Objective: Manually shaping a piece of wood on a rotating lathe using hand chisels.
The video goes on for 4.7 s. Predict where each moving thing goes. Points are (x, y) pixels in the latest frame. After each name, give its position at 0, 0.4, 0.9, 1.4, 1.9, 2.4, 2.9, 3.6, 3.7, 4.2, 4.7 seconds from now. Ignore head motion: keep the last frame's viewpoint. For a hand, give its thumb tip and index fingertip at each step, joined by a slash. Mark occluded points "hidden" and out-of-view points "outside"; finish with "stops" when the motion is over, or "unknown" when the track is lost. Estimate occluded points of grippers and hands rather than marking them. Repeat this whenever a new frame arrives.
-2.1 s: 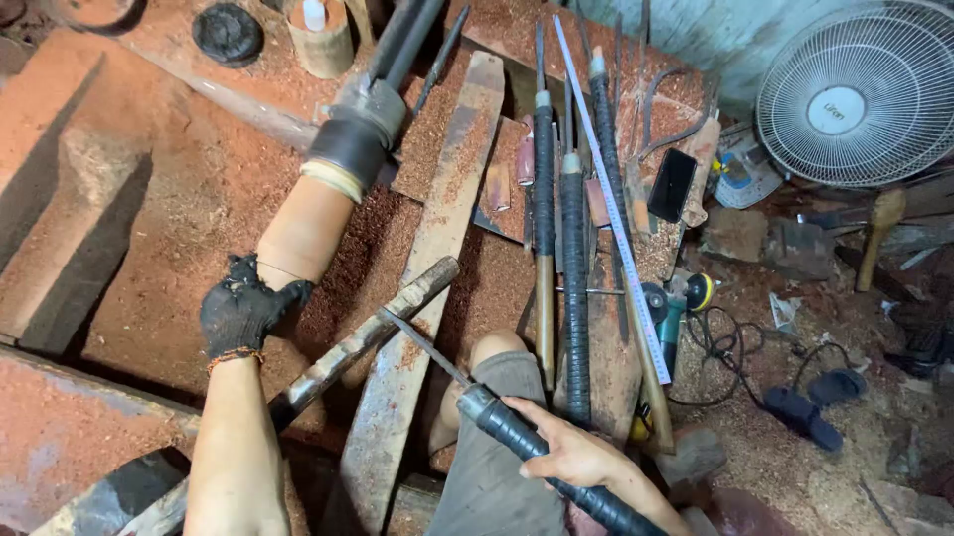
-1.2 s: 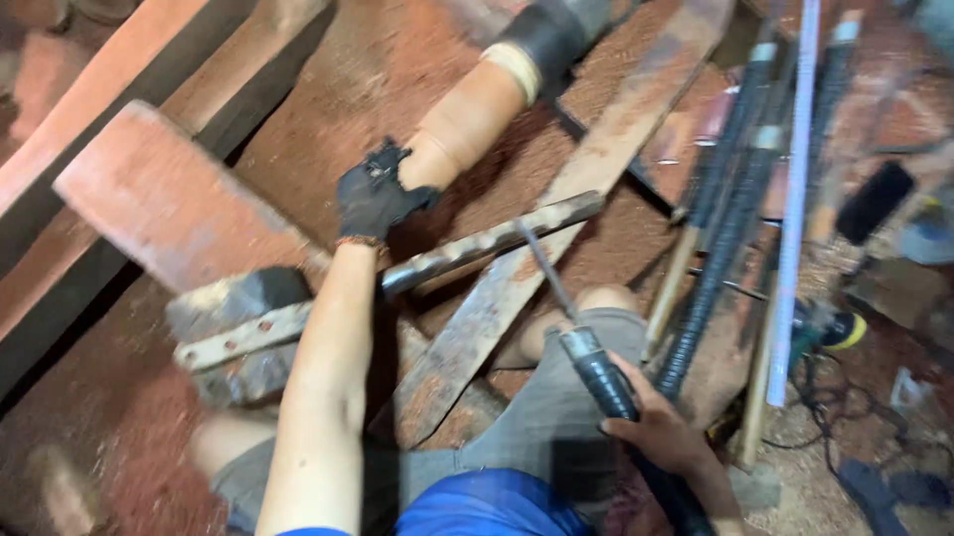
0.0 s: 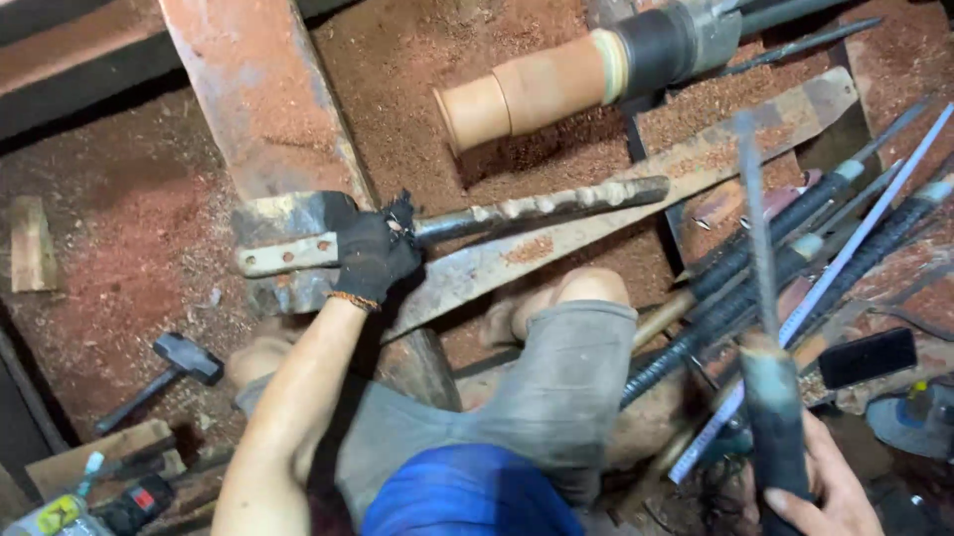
chisel with black-wrapped wooden handle: (775, 424) (699, 352) (691, 309) (688, 304) (690, 302) (686, 301) (691, 314) (687, 308) stops
left hand: (403, 234)/(405, 217) (549, 230)/(529, 204) (587, 189)/(598, 156) (577, 192)/(581, 165) (582, 199)/(575, 182) (580, 198)/(578, 180) (578, 195)/(576, 176) (581, 196)/(578, 179) (587, 200)/(576, 177) (580, 197)/(574, 180) (577, 193)/(574, 176)
right hand: (759, 488)/(781, 394) (704, 391)/(696, 325) (701, 349)/(674, 274) (712, 343)/(685, 280) (707, 337)/(682, 273) (702, 336)/(675, 271) (713, 350)/(685, 287) (707, 343)/(679, 283) (703, 339)/(677, 280) (699, 336)/(672, 272) (705, 342)/(678, 280)

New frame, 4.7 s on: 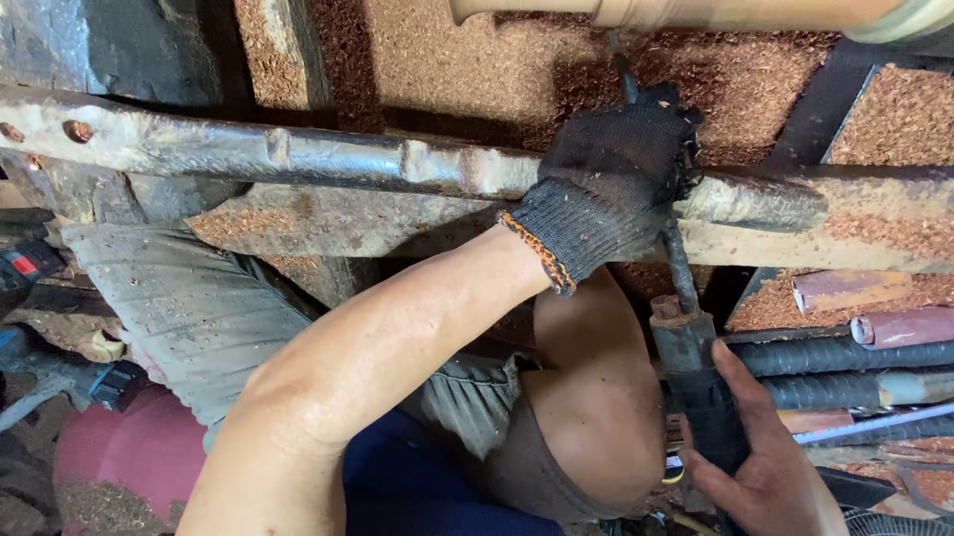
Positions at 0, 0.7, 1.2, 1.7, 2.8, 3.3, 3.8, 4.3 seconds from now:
chisel with black-wrapped wooden handle: (704, 396) (700, 392) (700, 388) (694, 375) (701, 365) stops
right hand: (688, 456)/(723, 355) (683, 451)/(718, 350) (678, 441)/(710, 339) (674, 437)/(707, 331) (684, 416)/(717, 316) stops

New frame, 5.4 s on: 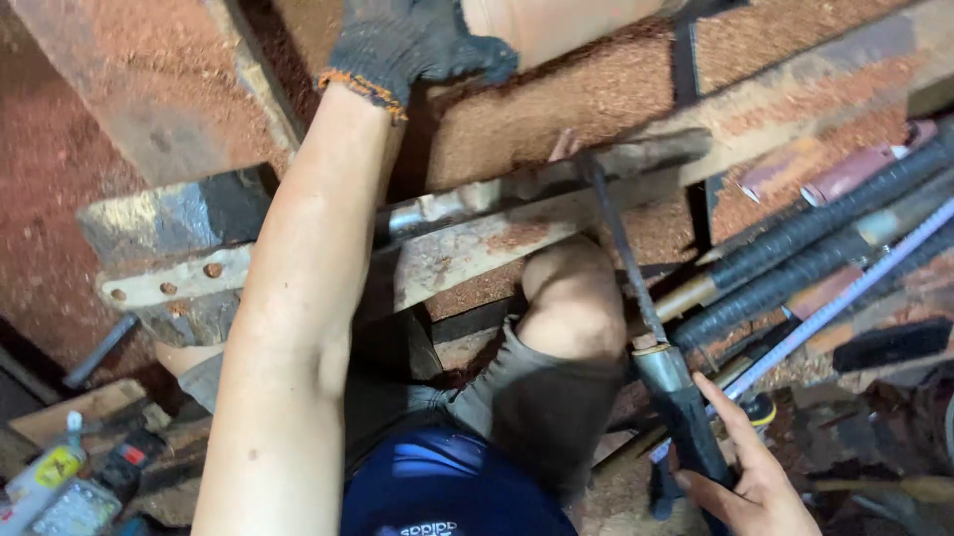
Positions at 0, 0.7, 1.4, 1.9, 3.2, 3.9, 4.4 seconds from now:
chisel with black-wrapped wooden handle: (686, 420) outside (848, 261) (840, 259) stops
chisel with thick black-wrapped handle: (790, 283) (790, 283) (790, 283) (811, 267) outside (720, 407) (655, 363)
left hand: (510, 66)/(455, 12) (413, 65)/outside (404, 56)/outside (468, 59)/outside (484, 228)/(461, 157) (592, 185)/(633, 139) (594, 173)/(615, 140)
right hand: (676, 481)/(695, 378) (926, 520)/(915, 443) (776, 246)/(832, 243) (665, 304)/(728, 304) (651, 481)/(664, 400) (652, 414)/(669, 314) (613, 391)/(641, 303)

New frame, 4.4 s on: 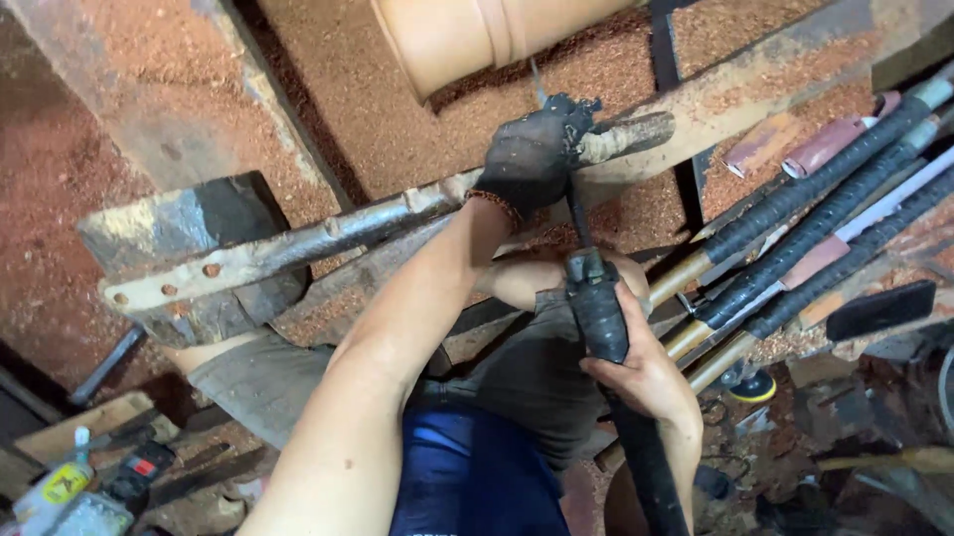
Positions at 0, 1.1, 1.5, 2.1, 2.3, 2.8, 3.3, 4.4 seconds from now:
chisel with thick black-wrapped handle: (608, 339) (612, 337) (601, 339) (629, 316) (627, 316) (604, 332) (606, 326) (639, 309)
left hand: (568, 156)/(588, 123) (567, 145)/(585, 112) (566, 147)/(597, 108) (554, 139)/(567, 110) (554, 141)/(565, 109) (565, 140)/(595, 99) (571, 156)/(586, 119) (565, 144)/(570, 115)
right hand: (587, 368)/(614, 283) (593, 370)/(619, 284) (579, 367)/(612, 282) (623, 354)/(638, 265) (620, 358)/(634, 264) (587, 371)/(613, 282) (587, 364)/(618, 275) (628, 351)/(644, 256)

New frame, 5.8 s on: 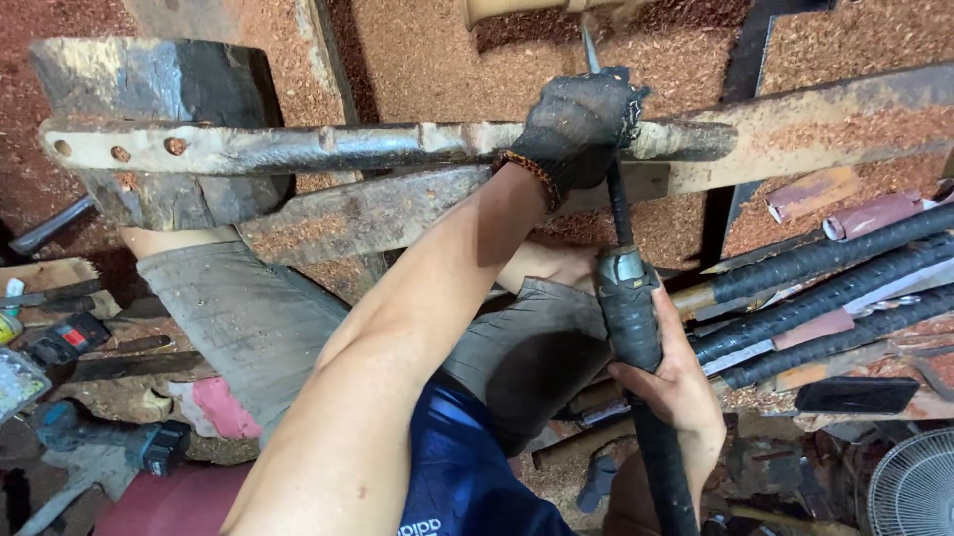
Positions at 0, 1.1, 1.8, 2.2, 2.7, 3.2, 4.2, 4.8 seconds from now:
chisel with thick black-wrapped handle: (634, 331) (606, 334) (641, 329) (622, 335) (629, 338) (616, 335) (633, 337) (600, 340)
left hand: (614, 129)/(634, 98) (622, 119)/(650, 98) (615, 126)/(624, 98) (625, 130)/(653, 102) (644, 154)/(652, 109) (624, 134)/(660, 101) (612, 139)/(629, 112) (614, 146)/(652, 103)
right hand: (611, 372)/(651, 281) (581, 369)/(629, 289) (621, 371)/(654, 278) (598, 374)/(642, 289) (600, 371)/(653, 286) (591, 371)/(643, 294) (613, 380)/(647, 291) (573, 376)/(627, 297)

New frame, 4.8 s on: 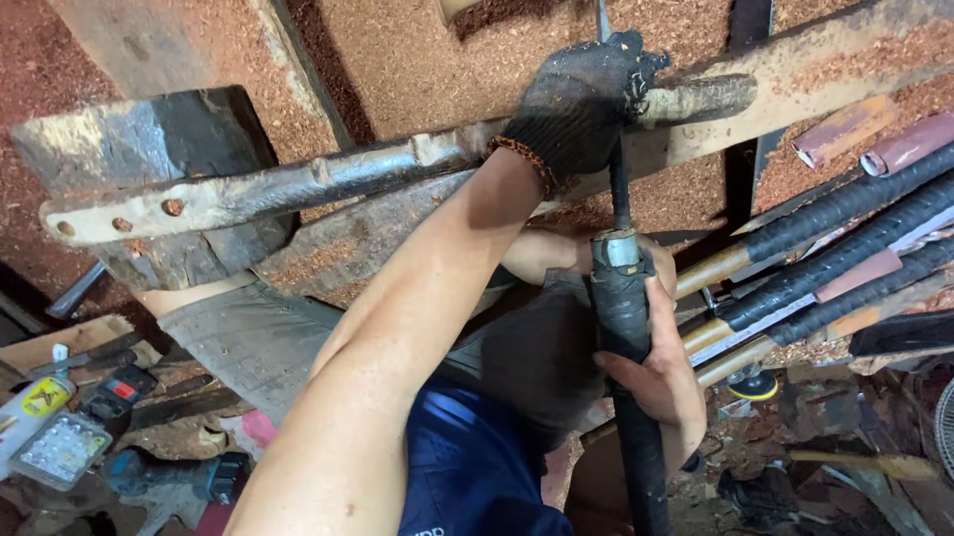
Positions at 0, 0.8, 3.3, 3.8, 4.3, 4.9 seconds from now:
chisel with thick black-wrapped handle: (623, 320) (659, 315) (636, 369) (677, 383) (574, 440) (501, 419)
notched metal tool rest bar: (400, 159) (400, 159) (400, 159) (364, 172) (414, 179) (431, 197)
left hand: (615, 112)/(653, 59) (594, 118)/(603, 92) unknown
right hand: (598, 360)/(647, 272) (639, 356)/(671, 263) (622, 413)/(642, 321) (675, 424)/(689, 340) (591, 504)/(566, 416) (465, 488)/(530, 392)

